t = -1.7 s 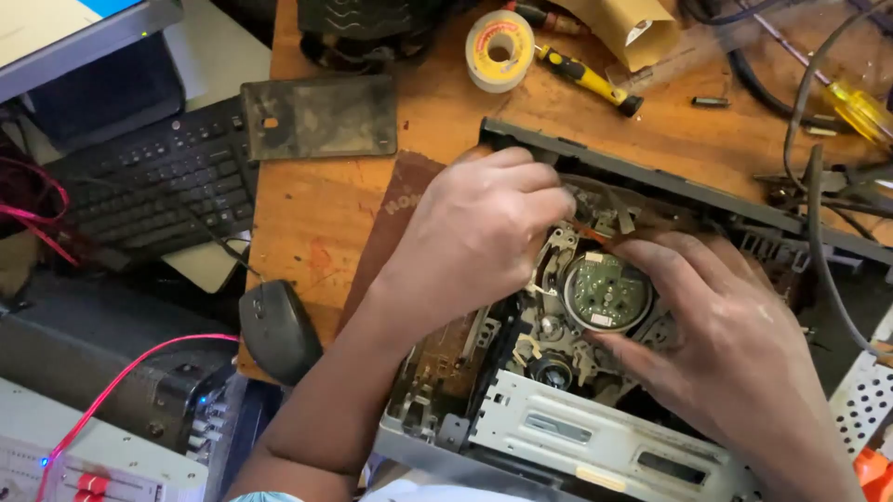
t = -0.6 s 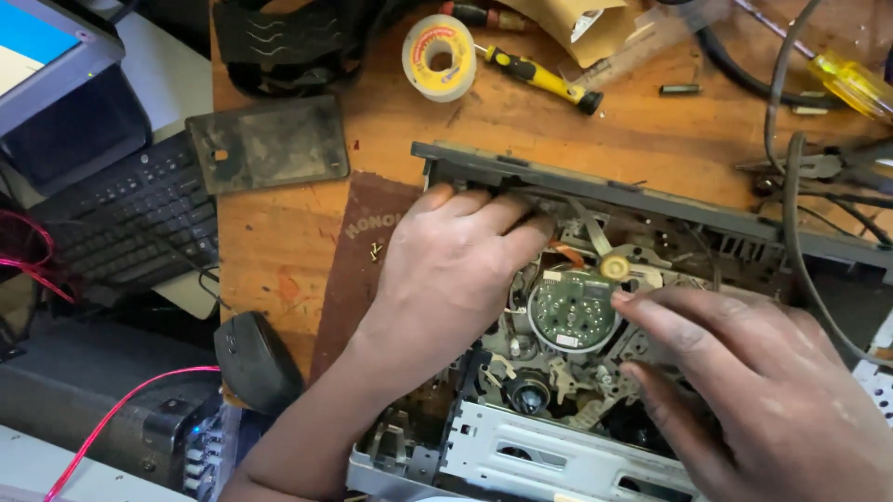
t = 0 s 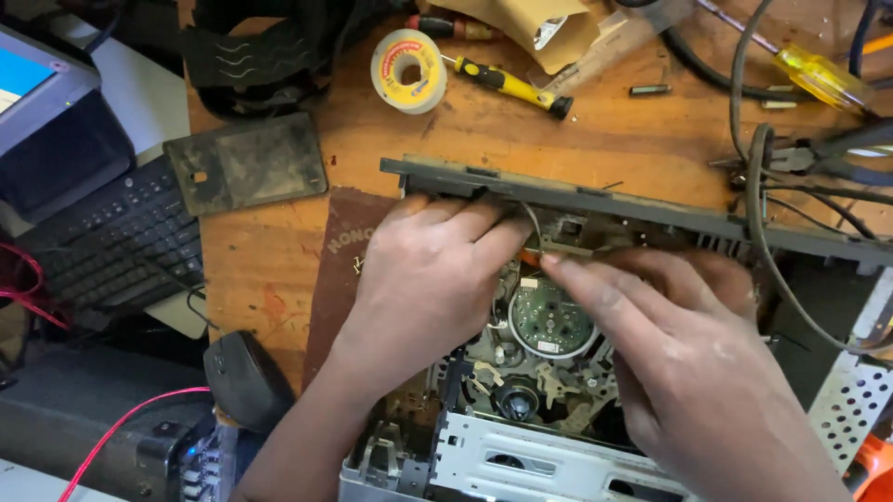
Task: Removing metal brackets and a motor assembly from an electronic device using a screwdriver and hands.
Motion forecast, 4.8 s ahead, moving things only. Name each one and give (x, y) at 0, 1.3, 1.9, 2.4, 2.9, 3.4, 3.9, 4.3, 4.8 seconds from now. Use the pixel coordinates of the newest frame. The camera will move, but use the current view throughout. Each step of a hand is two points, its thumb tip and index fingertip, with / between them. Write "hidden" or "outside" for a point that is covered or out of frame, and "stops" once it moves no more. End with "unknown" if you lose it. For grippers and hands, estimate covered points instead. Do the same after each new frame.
orange flex cable: (529, 258) (536, 257) (547, 255) (553, 250) (532, 255) (507, 260) (523, 262) (520, 262) (515, 266)
left hand: (488, 241)/(521, 229) (475, 241)/(527, 231) (474, 238)/(524, 228) (493, 225)/(532, 228) (511, 226)/(491, 227) (481, 245)/(480, 255) (505, 251)/(508, 266) (502, 252)/(507, 255) (495, 250)/(499, 257)
right hand: (635, 357)/(559, 260) (607, 354)/(556, 264) outside/(580, 369) (674, 430)/(625, 395) (537, 260)/(536, 226) (542, 262)/(534, 234) (530, 261)/(533, 237) (563, 278)/(527, 245) (525, 279)/(522, 244)

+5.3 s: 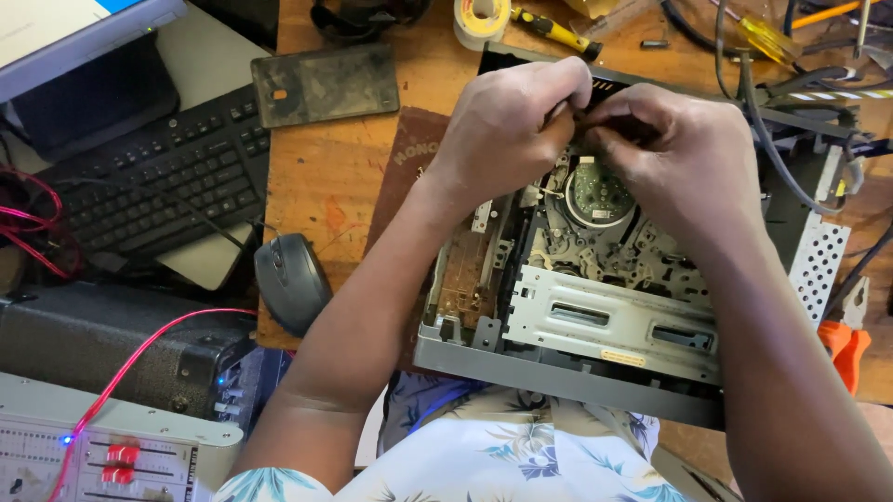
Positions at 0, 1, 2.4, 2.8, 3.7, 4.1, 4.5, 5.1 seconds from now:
left hand: (562, 113)/(570, 110) (529, 62)/(546, 61) (533, 60)/(550, 58) (534, 62)/(552, 57) (553, 146)/(572, 125) (542, 145)/(556, 131) (543, 140)/(556, 130) (551, 143)/(555, 152)
right hand: (595, 135)/(587, 116) (576, 124)/(572, 130) (578, 131)/(589, 145) (573, 127)/(583, 137) (571, 133)/(583, 129) (576, 132)/(573, 131) (590, 131)/(576, 126) (605, 132)/(588, 125)

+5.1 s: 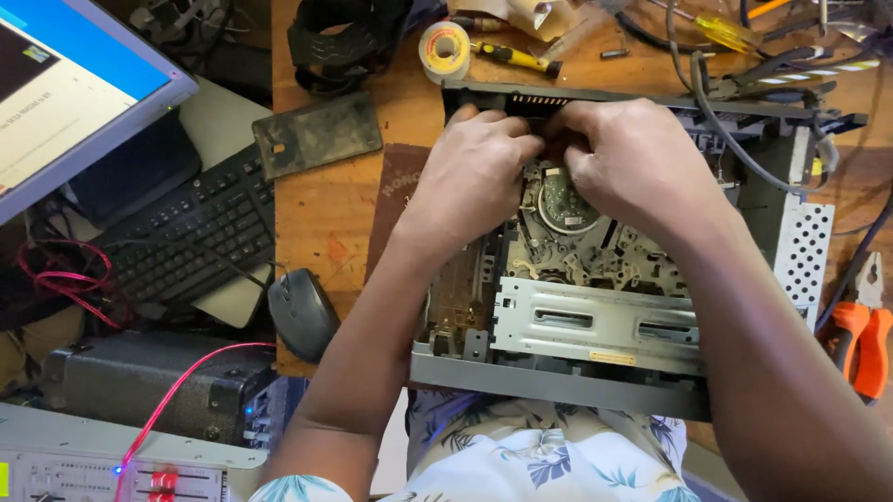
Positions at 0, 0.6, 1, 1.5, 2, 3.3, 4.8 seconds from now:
left hand: (522, 162)/(526, 170) (522, 160)/(544, 150) (512, 157)/(533, 152) (518, 145)/(533, 153) (517, 149)/(522, 158) (520, 145)/(522, 162) (518, 145)/(534, 158)
right hand: (567, 147)/(553, 141) (751, 280)/(734, 231) (733, 344)/(704, 308) (729, 346)/(696, 309) (731, 349)/(695, 314) (734, 346)/(699, 313) (731, 340)/(700, 312)

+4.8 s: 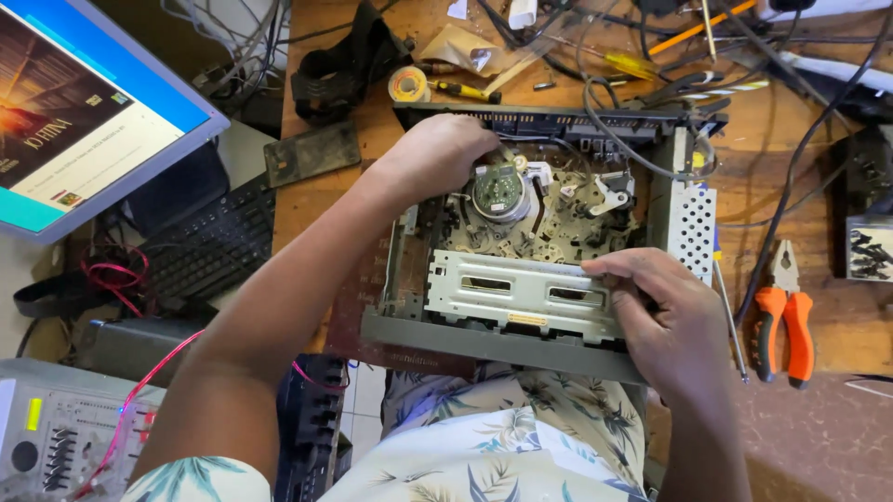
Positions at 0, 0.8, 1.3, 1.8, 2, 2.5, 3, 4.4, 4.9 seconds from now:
left hand: (461, 153)/(478, 165) (451, 151)/(469, 165) (461, 241)/(473, 229) (473, 276)/(480, 253) (499, 299)/(496, 256) (506, 313)/(497, 240) (423, 190)/(440, 182) (449, 172)/(448, 177) (446, 170)/(451, 174)
right hand: (618, 293)/(588, 267) (619, 287)/(589, 268) (666, 291)/(628, 263) (586, 317)/(593, 249) (582, 326)/(587, 251) (572, 321)/(577, 254) (573, 327)/(580, 260) stops

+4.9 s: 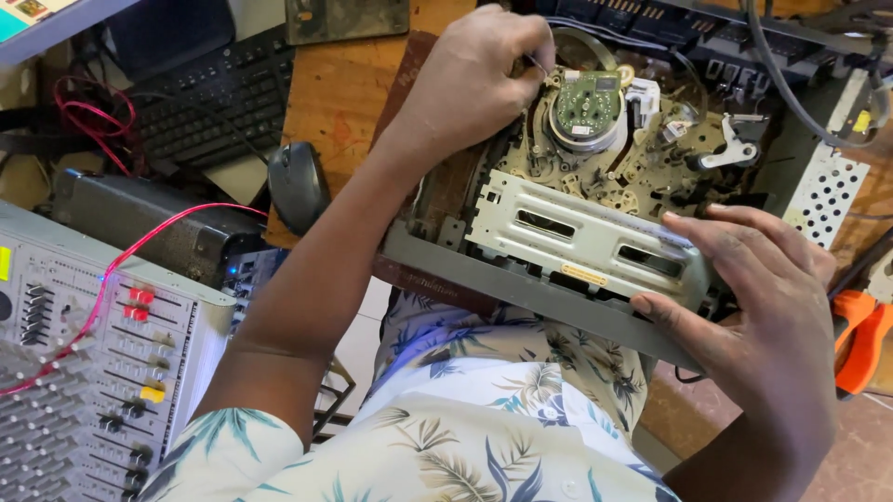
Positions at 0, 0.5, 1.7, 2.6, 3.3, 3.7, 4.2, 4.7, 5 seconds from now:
grey flat ribbon cable: (594, 46) (594, 46) (594, 46) (598, 50) (612, 23) (522, 37) (582, 37) (598, 46) (619, 53)
left hand: (532, 65)/(538, 73) (555, 82)/(562, 72) (546, 86)/(548, 82) (569, 40)/(612, 44) (598, 8)/(587, 27) (542, 4)/(525, 13) (566, 38)/(586, 38) (568, 36)/(588, 33) (600, 26)/(622, 39)

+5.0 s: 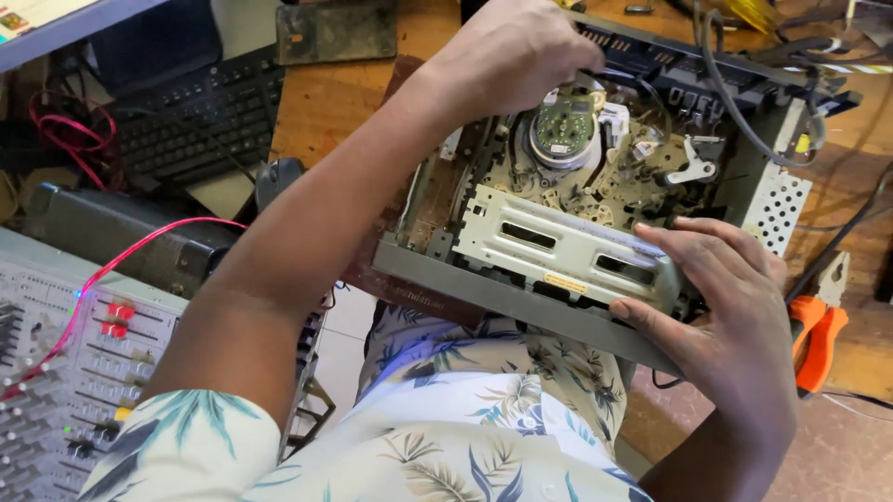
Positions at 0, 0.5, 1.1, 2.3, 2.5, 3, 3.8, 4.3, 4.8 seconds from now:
grey flat ribbon cable: (589, 79) (587, 75) (579, 81) (551, 96) stops
left hand: (571, 56)/(591, 67) (568, 51)/(565, 81) (569, 80)/(572, 81) (544, 81)/(559, 90) (540, 86)/(557, 79) (545, 83)/(570, 80) (543, 81)/(572, 86) stops
right hand: (611, 309)/(637, 236) (615, 307)/(638, 236) (616, 307)/(639, 235) (638, 279)/(642, 236) (638, 279)/(641, 235) (638, 277)/(639, 235) (637, 277)/(638, 235) (636, 277)/(638, 235) (649, 242)/(658, 201)

